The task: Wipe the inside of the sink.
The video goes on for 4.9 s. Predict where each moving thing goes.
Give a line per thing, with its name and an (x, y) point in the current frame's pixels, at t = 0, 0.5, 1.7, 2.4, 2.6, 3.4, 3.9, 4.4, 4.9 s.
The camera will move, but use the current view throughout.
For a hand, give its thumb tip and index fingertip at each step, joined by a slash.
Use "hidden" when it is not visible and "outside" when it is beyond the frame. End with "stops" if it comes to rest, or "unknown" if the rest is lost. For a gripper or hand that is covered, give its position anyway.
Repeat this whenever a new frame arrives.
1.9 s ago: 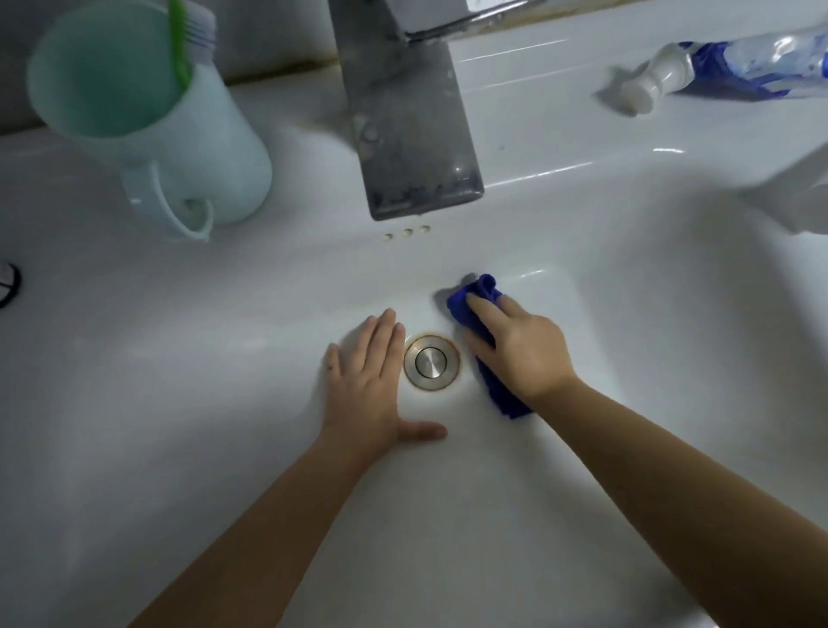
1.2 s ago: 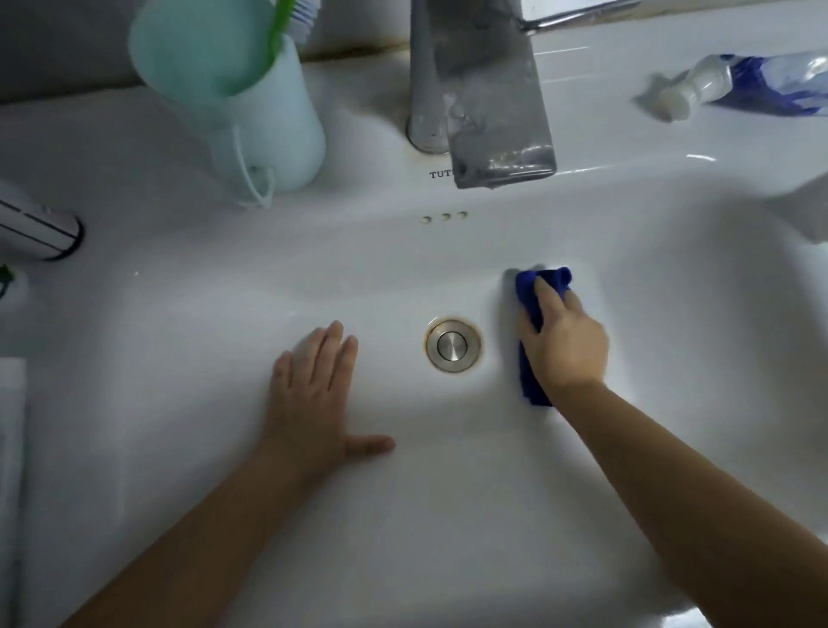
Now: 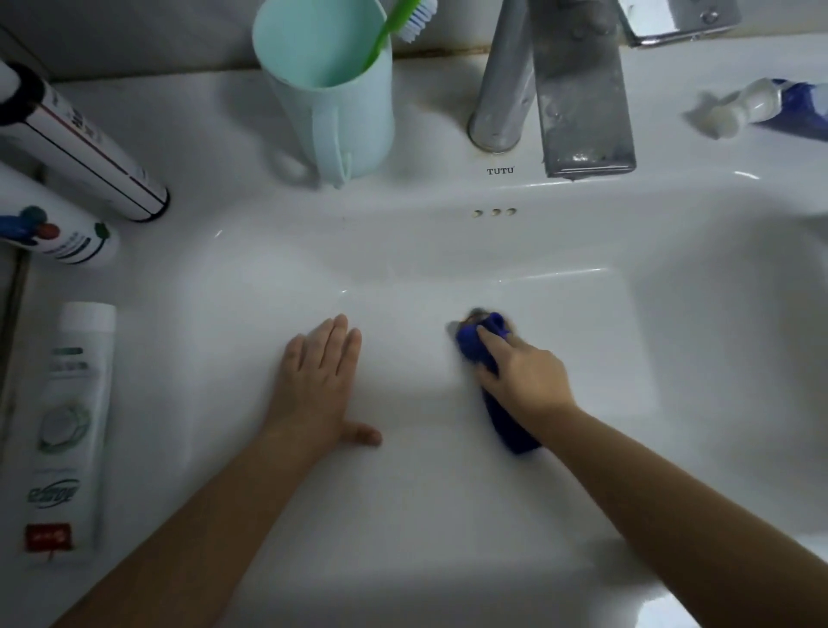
blue cloth: (497, 382) (470, 365) (332, 368) (297, 403) (350, 375) (519, 348) (655, 433) (656, 245) (628, 218)
left hand: (380, 470)/(336, 366) (344, 456)/(311, 350) (234, 391)/(208, 318) (233, 391)/(207, 317) (242, 389)/(217, 323) (498, 394)/(450, 325) (523, 391)/(488, 309) (486, 342)/(469, 284) (455, 312)/(435, 234)
right hand: (482, 352)/(483, 317) (458, 333)/(466, 295) (315, 338)/(324, 304) (273, 385)/(273, 334) (329, 354)/(322, 313) (508, 333)/(498, 295) (682, 427)/(654, 417) (688, 201)/(694, 156) (651, 171)/(647, 147)

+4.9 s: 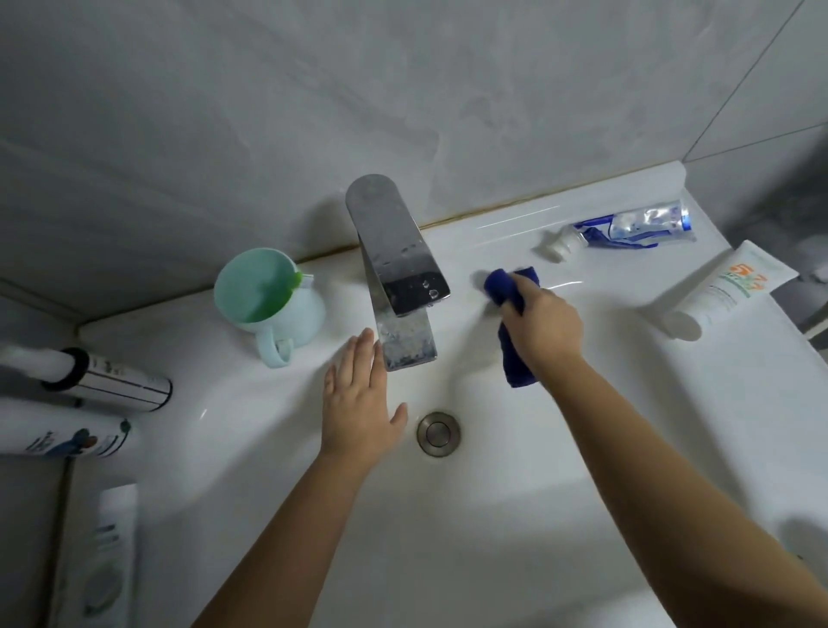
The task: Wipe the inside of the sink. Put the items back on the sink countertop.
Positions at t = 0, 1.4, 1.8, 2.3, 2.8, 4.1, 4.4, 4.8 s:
blue cloth: (515, 326) (520, 581) (474, 619) (504, 620) stops
white toothpaste tube with red patch: (109, 570) (109, 570) (109, 570) (109, 570) (109, 570) (131, 386) (169, 303) (108, 229)
left hand: (398, 426)/(372, 368) outside outside outside outside (145, 395)/(111, 371) (164, 309)/(153, 269) (125, 235)/(71, 217)
right hand: (512, 299)/(510, 278) outside outside outside/(436, 608) (391, 577)/(373, 542) (282, 374)/(288, 341) (281, 330)/(304, 293) (275, 317)/(287, 285)

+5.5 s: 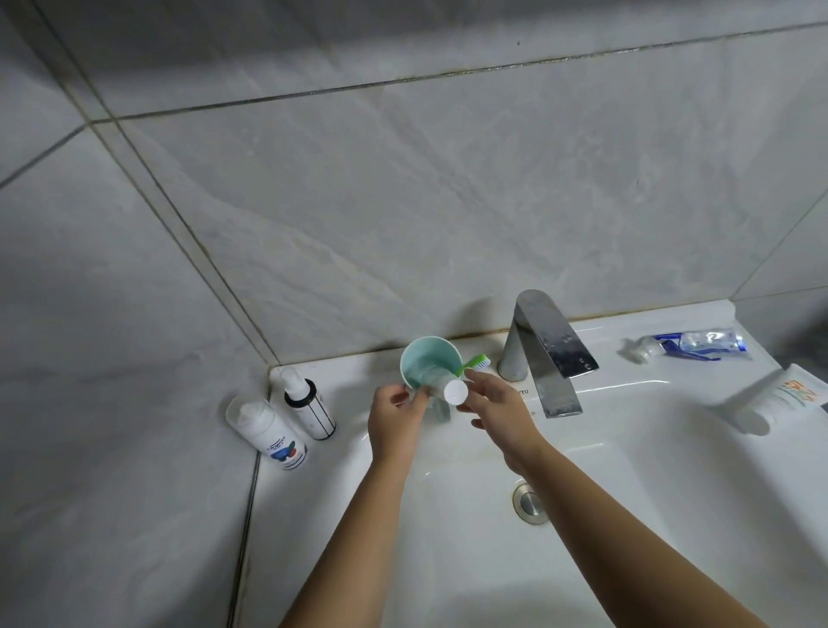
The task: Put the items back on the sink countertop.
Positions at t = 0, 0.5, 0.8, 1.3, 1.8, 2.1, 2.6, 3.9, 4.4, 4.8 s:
white toothpaste tube with red patch: (437, 381) (447, 396) (453, 443) (627, 536) (677, 460) (667, 446) (682, 449) (747, 447) (758, 350) (738, 313)
mint green mug with toothbrush: (431, 370) (438, 379) (460, 415) (640, 507) (673, 437) (656, 426) (668, 428) (706, 433) (739, 355) (730, 322)
blue and silver toothpaste tube: (691, 344) (691, 344) (691, 344) (691, 344) (691, 344) (692, 343) (740, 331) (771, 407) (787, 319) (771, 283)
left hand: (426, 385)/(411, 389) (426, 398)/(424, 402) (431, 429)/(431, 433) (596, 505)/(598, 535) (646, 434)/(636, 419) (629, 430)/(632, 414) (645, 427)/(646, 414) (706, 439)/(700, 443) (727, 356)/(717, 365) (719, 312)/(720, 309)
right hand: (459, 392)/(461, 371) (477, 395)/(472, 378) (518, 440)/(507, 430) (758, 455)/(740, 431) (715, 358)/(699, 333) (674, 347)/(664, 342) (742, 315)/(733, 310) (777, 398)/(791, 394) (800, 311)/(806, 304) (781, 280)/(785, 275)

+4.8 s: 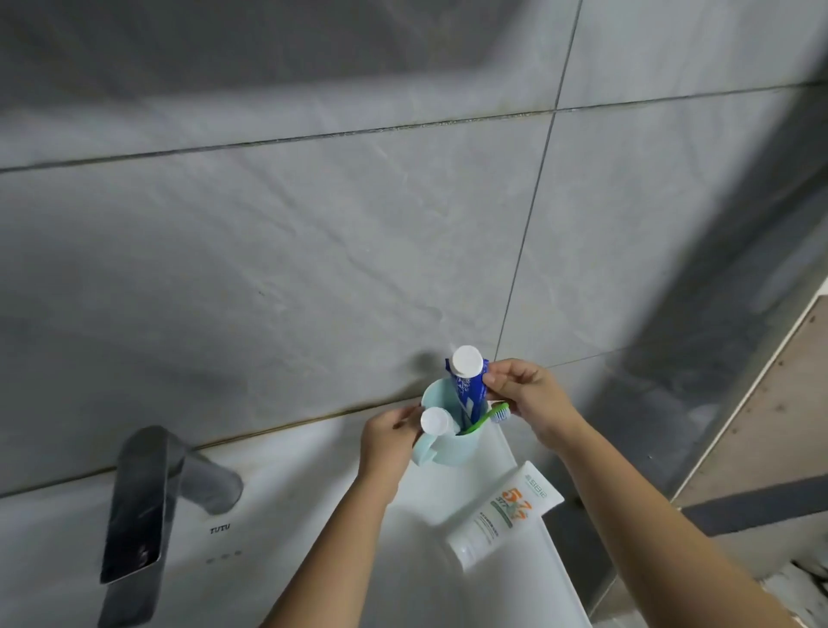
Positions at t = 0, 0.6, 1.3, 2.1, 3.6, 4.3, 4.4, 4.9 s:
white sunscreen tube with orange print: (503, 515) (503, 515) (503, 515) (498, 516) (312, 432) (318, 446) (310, 453) (310, 453)
left hand: (428, 417)/(433, 413) (428, 457)/(430, 437) (408, 546)/(408, 522) outside outside outside outside outside
right hand: (482, 381)/(479, 377) (489, 384)/(485, 381) (551, 482)/(544, 474) (471, 515)/(524, 514) (311, 465)/(321, 435) (320, 476)/(343, 434) (329, 485)/(351, 441) outside

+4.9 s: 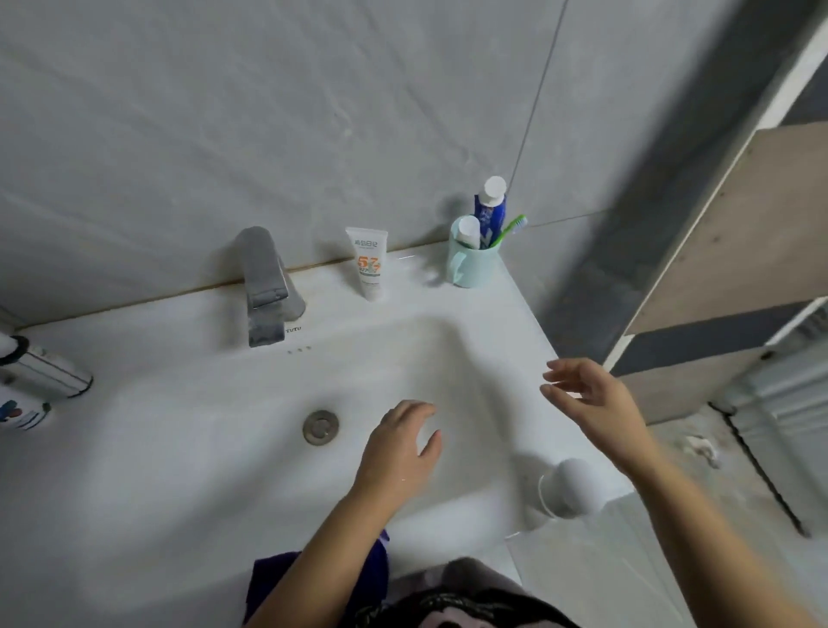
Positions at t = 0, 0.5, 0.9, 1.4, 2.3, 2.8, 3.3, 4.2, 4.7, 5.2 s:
round jar with white lid: (572, 489) (573, 488) (551, 394) (498, 298) (441, 314) hidden hidden hidden hidden hidden
dark spray bottle with white striped label: (41, 368) (41, 368) (41, 368) (41, 368) (41, 368) (41, 368) (22, 351) hidden hidden outside
left hand: (439, 425)/(438, 401) (461, 449)/(465, 423) (427, 403)/(425, 380) (392, 360)/(384, 358) (63, 553)/(67, 543) outside outside unknown
right hand: (539, 391)/(543, 371) (552, 504)/(570, 450) (532, 401)/(562, 367) (481, 311)/(508, 285) (185, 453)/(186, 429) (6, 380)/(35, 332) outside/(0, 330) unknown

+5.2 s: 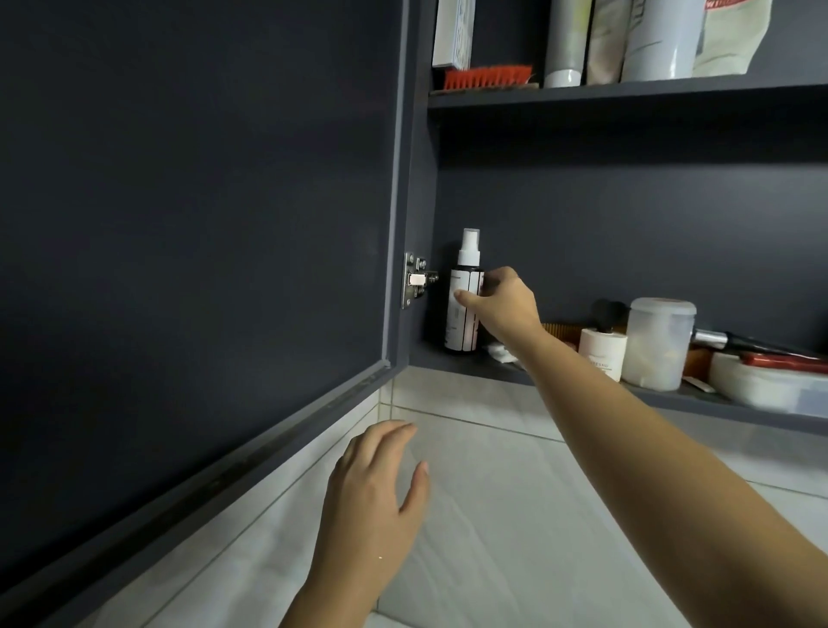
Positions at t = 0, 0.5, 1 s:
left hand: (421, 462)/(418, 426) outside outside
right hand: (458, 288)/(486, 274) (386, 606)/(401, 575) outside

